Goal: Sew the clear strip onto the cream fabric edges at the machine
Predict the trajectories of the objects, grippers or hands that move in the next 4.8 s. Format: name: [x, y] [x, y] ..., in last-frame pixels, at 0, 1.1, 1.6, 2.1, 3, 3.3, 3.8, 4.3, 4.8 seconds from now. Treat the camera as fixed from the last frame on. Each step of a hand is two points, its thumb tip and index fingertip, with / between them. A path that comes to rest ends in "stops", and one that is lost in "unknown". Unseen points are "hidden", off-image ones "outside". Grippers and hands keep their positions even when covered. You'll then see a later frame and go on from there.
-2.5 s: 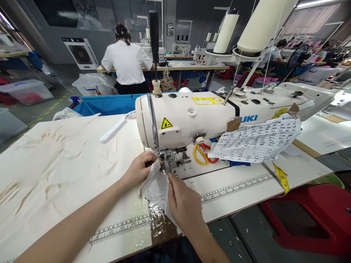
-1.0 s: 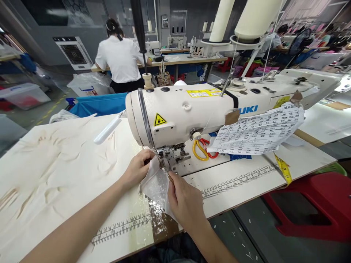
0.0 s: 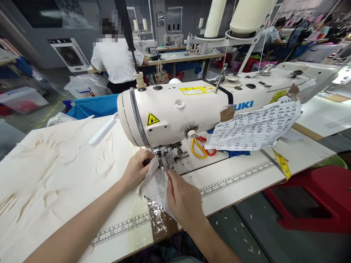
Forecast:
sheer cream fabric piece: [155, 185] [165, 210] [166, 211] [167, 205] [159, 191] [159, 193] [157, 173] [151, 165] [150, 161]
wooden-handled awl: [168, 175] [187, 228] [184, 222] [180, 212] [171, 194] [171, 200] [195, 196] stops
left hand: [155, 159]/[154, 163] [153, 178]/[163, 167] [158, 180]/[163, 165] [160, 185]/[165, 168] [155, 175]/[160, 162] [158, 179]/[163, 167] [164, 185]/[164, 169] stops
right hand: [171, 180]/[167, 171] [192, 236]/[181, 222] [189, 228]/[177, 213] [184, 217]/[173, 204] [171, 197]/[165, 189] [171, 201]/[165, 192] [187, 197]/[185, 190] [187, 197]/[186, 190] [190, 198]/[191, 185]

